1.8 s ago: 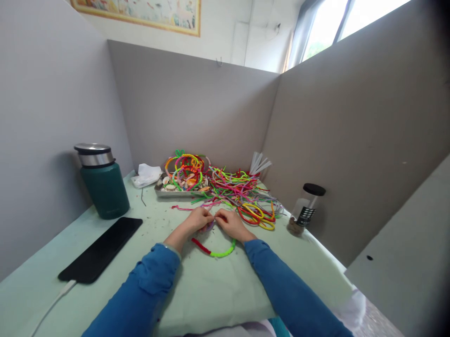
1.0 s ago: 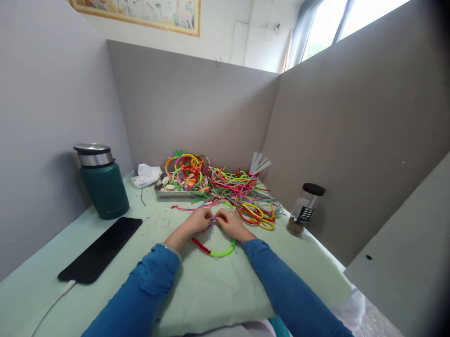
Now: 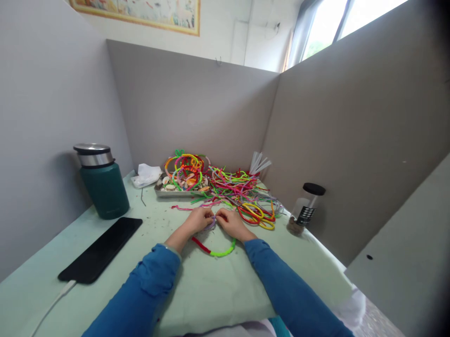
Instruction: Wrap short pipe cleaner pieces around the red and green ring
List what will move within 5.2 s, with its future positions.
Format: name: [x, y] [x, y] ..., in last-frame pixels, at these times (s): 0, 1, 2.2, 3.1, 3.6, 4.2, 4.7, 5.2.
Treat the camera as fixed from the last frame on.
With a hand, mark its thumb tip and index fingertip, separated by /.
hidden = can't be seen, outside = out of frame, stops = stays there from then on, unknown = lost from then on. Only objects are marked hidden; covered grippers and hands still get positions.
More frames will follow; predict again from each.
light purple pipe cleaner: [212, 224] [210, 221] [197, 216] [207, 226] [208, 226] [204, 221] stops
left hand: [211, 220]/[212, 221] [213, 216]/[212, 222] [216, 207]/[213, 222] [214, 216]/[211, 224] stops

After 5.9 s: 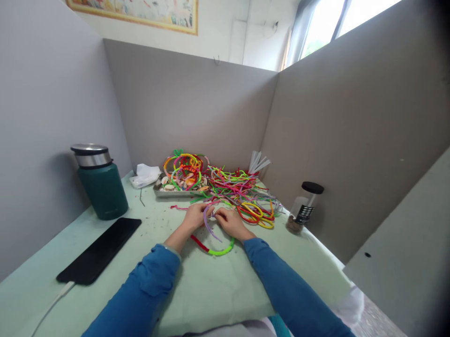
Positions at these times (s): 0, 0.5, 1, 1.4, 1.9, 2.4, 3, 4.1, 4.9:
light purple pipe cleaner: [206, 222] [212, 217] [207, 206] [206, 203] [208, 204] [209, 208] [209, 221] [212, 223] [213, 220]
left hand: [214, 208]/[211, 216] [213, 213]/[214, 213] [213, 214]/[214, 213] stops

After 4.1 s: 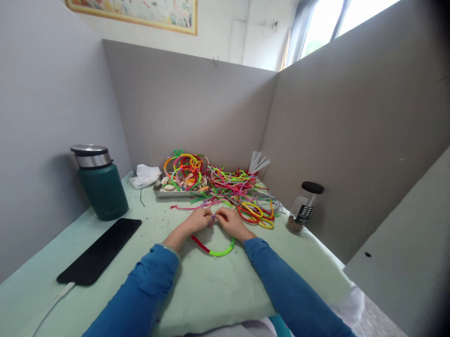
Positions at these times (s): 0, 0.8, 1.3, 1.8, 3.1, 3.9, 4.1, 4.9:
light purple pipe cleaner: [212, 223] [213, 220] [212, 218] [210, 217] [199, 217] [203, 221] [203, 220] [201, 218]
left hand: [210, 219]/[212, 224] [211, 217]/[213, 216] [211, 215]/[212, 218] [214, 214]/[210, 223] [214, 209]/[210, 219] [215, 216]/[208, 222] [215, 216]/[209, 222] [214, 209]/[209, 217]

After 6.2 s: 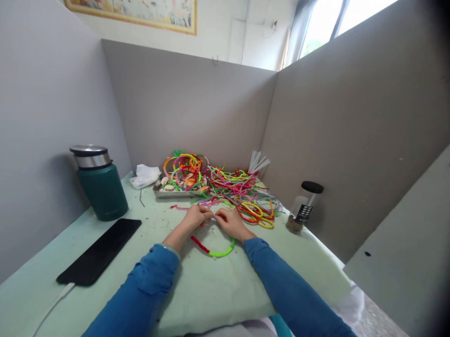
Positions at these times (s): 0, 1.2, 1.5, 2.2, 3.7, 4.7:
light purple pipe cleaner: [203, 204] [207, 205] [210, 225] stops

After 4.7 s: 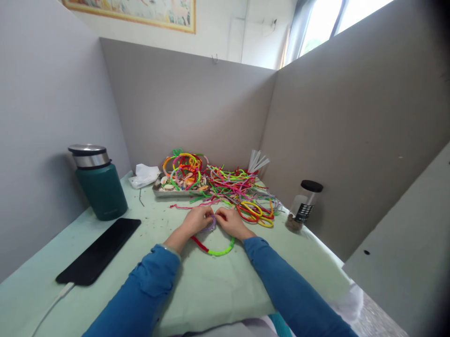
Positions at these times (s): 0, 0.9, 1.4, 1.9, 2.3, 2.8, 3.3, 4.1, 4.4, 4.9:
light purple pipe cleaner: [212, 226] [212, 222] [210, 221] [202, 221] stops

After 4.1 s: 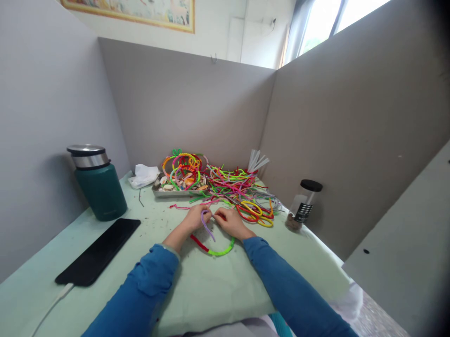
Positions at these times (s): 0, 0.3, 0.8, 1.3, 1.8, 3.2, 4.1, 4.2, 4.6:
light purple pipe cleaner: [203, 221] [203, 221] [202, 222] [202, 222] [203, 222] [203, 222] [204, 219] [205, 219] [197, 213]

